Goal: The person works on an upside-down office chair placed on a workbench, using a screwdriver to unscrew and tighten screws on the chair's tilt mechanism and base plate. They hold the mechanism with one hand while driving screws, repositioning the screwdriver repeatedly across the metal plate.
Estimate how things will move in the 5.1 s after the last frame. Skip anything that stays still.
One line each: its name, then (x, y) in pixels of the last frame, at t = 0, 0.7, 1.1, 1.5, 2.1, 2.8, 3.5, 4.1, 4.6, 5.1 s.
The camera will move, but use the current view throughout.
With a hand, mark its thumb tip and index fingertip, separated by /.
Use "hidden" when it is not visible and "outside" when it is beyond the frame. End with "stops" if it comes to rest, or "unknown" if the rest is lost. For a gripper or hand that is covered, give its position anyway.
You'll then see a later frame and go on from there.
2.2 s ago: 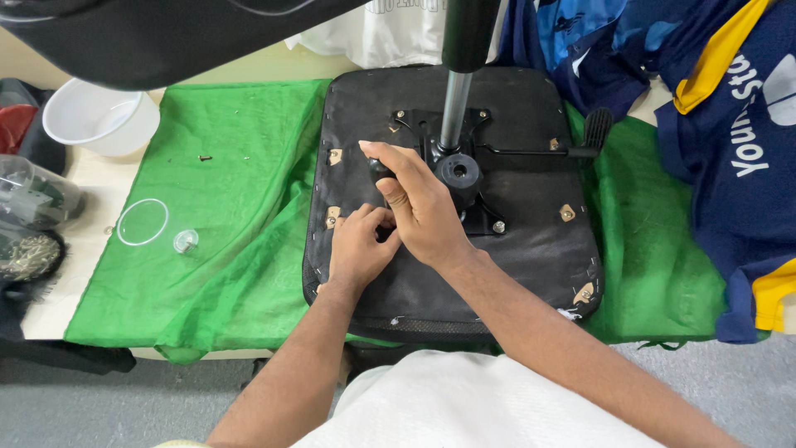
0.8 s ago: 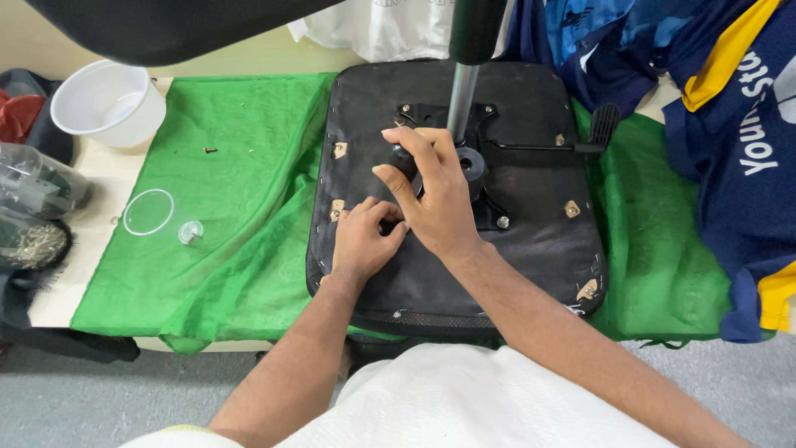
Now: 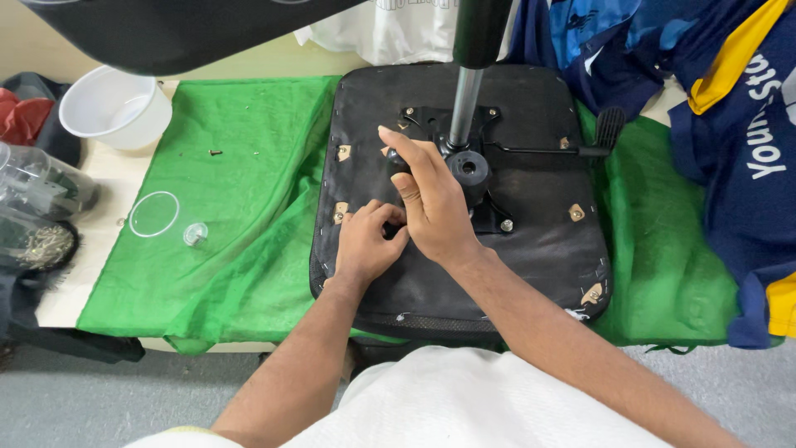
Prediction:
black-handled screwdriver: (398, 169) (401, 175) (412, 171) (411, 169) (407, 168) (402, 163) (384, 174) (393, 167) (383, 175) (378, 180)
right hand: (392, 172)/(386, 133) (404, 164)/(392, 131) (409, 156)/(409, 112) (407, 156)/(405, 114) (406, 155)/(397, 122) (381, 171)/(385, 128) (381, 172)/(370, 136) (389, 169)/(380, 130) (385, 173)/(367, 137) (381, 181)/(356, 148)

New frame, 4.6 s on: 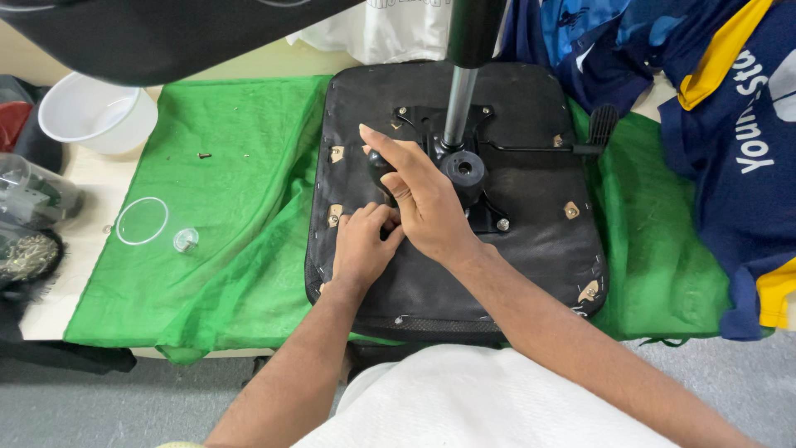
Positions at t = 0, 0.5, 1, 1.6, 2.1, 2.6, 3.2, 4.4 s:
right hand: (384, 174)/(365, 137) (380, 181)/(355, 148) (371, 187)/(357, 154) (385, 174)/(371, 134) (383, 172)/(367, 138) (384, 173)/(373, 134) (390, 176)/(368, 142) (377, 187)/(354, 156)

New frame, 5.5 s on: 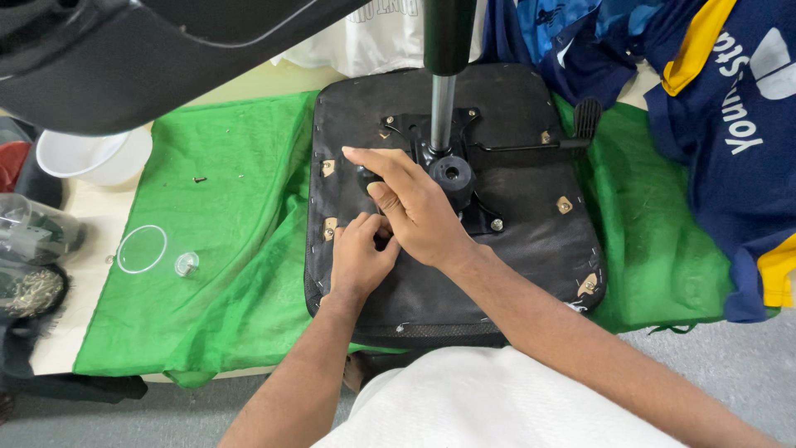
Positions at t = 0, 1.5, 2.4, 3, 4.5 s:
black-handled screwdriver: (371, 185) (387, 177) (385, 184) (373, 209) (471, 230)
right hand: (367, 187)/(353, 154) (376, 180)/(369, 140) (373, 183)/(362, 155) (355, 211)/(346, 185) (519, 172)/(522, 174)

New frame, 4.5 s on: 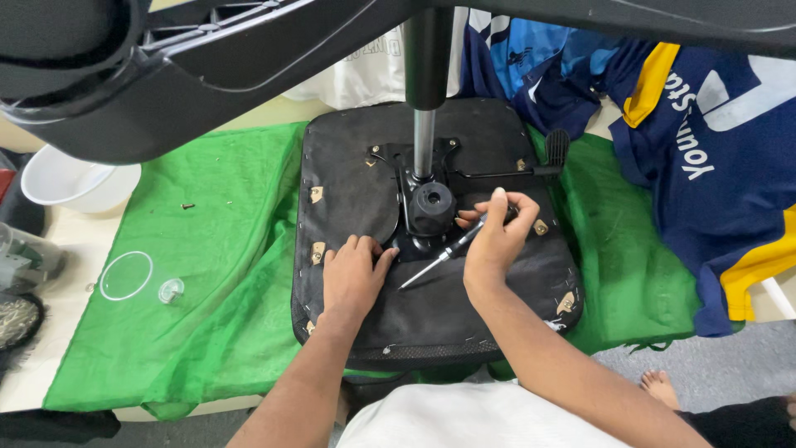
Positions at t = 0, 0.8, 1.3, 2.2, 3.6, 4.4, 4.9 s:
black-handled screwdriver: (455, 246) (435, 263) stops
right hand: (498, 192)/(501, 194) (458, 221)/(475, 207) (448, 223)/(456, 216) stops

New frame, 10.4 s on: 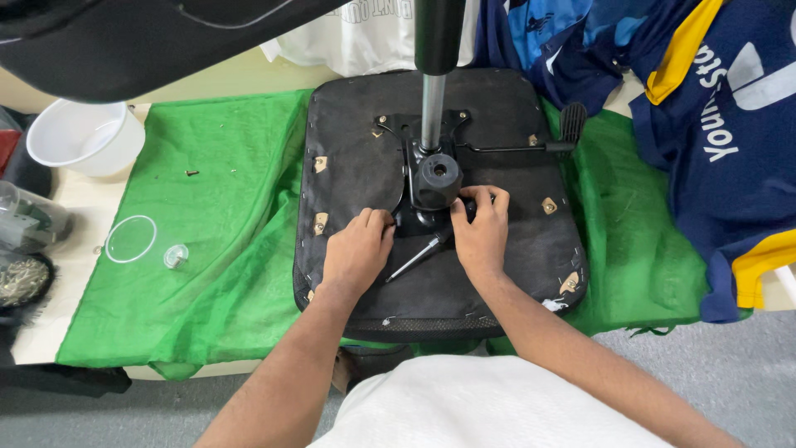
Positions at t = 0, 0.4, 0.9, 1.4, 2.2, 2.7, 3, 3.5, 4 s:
right hand: (454, 202)/(463, 196) (455, 201)/(463, 196) (454, 202)/(463, 196) (456, 203)/(464, 198) (454, 202)/(463, 196) (455, 204)/(464, 198) (454, 203)/(463, 198) (454, 206)/(464, 197) (435, 216)/(458, 187)

